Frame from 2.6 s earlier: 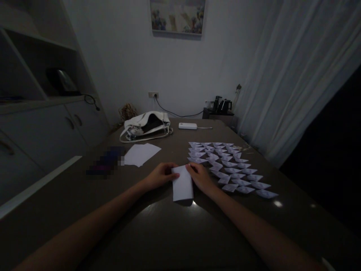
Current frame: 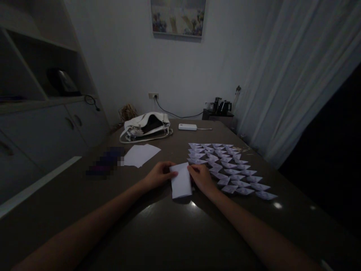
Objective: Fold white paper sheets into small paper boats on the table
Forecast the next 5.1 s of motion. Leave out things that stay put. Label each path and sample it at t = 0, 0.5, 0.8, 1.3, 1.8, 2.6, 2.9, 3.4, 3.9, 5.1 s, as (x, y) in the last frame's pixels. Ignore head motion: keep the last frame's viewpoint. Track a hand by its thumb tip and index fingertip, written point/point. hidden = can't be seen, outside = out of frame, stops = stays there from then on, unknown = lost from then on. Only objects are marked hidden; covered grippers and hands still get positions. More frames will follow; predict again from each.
folded white paper sheet: (181, 181) (180, 180) (181, 179) (180, 177) (180, 176) (180, 176) (180, 176) (179, 174) (179, 173) (177, 169)
left hand: (179, 174)/(178, 170) (179, 174)/(178, 170) (178, 173)/(177, 169) (178, 171)/(177, 168) (177, 171)/(176, 167) (177, 170)/(176, 166) (177, 170)/(176, 166) (177, 169)/(175, 165) (176, 168)/(175, 165) (173, 165)/(172, 161)

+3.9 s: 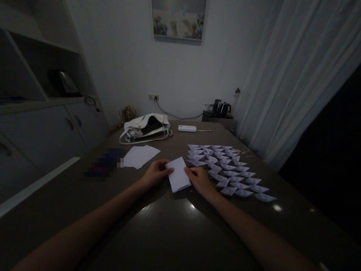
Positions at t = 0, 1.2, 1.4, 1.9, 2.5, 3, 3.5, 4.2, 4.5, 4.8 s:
folded white paper sheet: (178, 175) (176, 171) (176, 171) (175, 169) (174, 168) (175, 169) (176, 170) (177, 172) stops

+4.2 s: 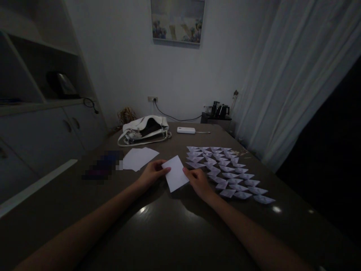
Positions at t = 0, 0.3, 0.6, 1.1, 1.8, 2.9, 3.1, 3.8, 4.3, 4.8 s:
folded white paper sheet: (175, 174) (176, 176) (176, 177) (177, 178) (178, 182) (179, 185) (179, 186) (178, 189) (178, 189) (177, 192)
left hand: (172, 169)/(171, 165) (173, 170)/(172, 167) (174, 171)/(173, 168) (174, 173)/(173, 169) (176, 176)/(175, 172) (176, 178)/(176, 174) (176, 178)/(176, 175) (177, 181)/(176, 177) (177, 183)/(177, 178) (177, 184)/(178, 180)

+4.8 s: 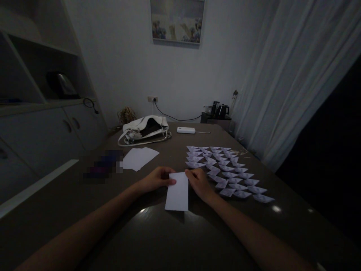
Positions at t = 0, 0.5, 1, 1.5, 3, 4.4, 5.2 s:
folded white paper sheet: (177, 191) (177, 192) (177, 192) (177, 193) (177, 186) (177, 180) (176, 177)
left hand: (177, 184)/(178, 179) (177, 184)/(178, 179) (177, 184)/(178, 180) (177, 184)/(178, 179) (176, 179)/(175, 175) (174, 175)/(173, 171) (173, 172)/(172, 169)
right hand: (185, 170)/(192, 182) (185, 168)/(192, 181) (183, 170)/(191, 182) (179, 172)/(188, 185) stops

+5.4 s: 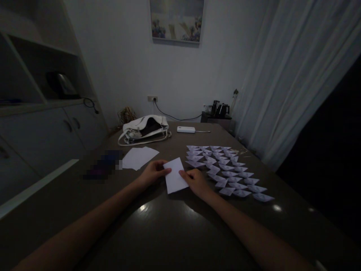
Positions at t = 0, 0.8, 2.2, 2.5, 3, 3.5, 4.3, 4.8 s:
folded white paper sheet: (175, 175) (175, 174) (172, 171) (173, 170) (171, 167) (173, 163) (174, 171) (175, 174)
left hand: (173, 171)/(171, 167) (173, 169)/(171, 166) (170, 166)/(168, 163) (170, 165)/(168, 162) (169, 163)/(166, 161) (167, 163)/(165, 161) (174, 171)/(176, 170) (173, 174)/(176, 173)
right hand: (179, 171)/(189, 183) (179, 170)/(189, 183) (178, 173)/(187, 185) (179, 170)/(186, 184) (182, 168)/(185, 182) (187, 164)/(187, 171) (181, 172)/(178, 174) (181, 174)/(178, 174)

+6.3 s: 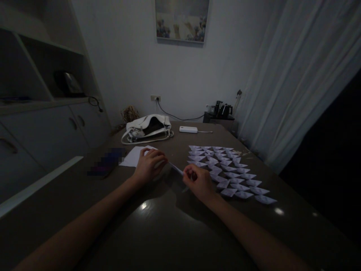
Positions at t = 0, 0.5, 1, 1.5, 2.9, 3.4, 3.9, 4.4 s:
folded white paper sheet: (175, 167) (176, 162) (177, 168) (179, 174) (182, 161) (177, 164) (175, 176) (174, 176)
left hand: (166, 162)/(167, 162) (164, 159)/(165, 158) (171, 168)/(172, 168) (176, 175)/(178, 176) (165, 161)/(166, 163) (167, 162)/(174, 158) (174, 172)/(175, 173) (169, 167)/(168, 166)
right hand: (185, 174)/(184, 174) (190, 170)/(189, 171) (187, 171)/(181, 164) (185, 177)/(176, 173) (207, 152)/(201, 151) (186, 168)/(183, 168) (180, 176)/(180, 183) (181, 176)/(182, 183)

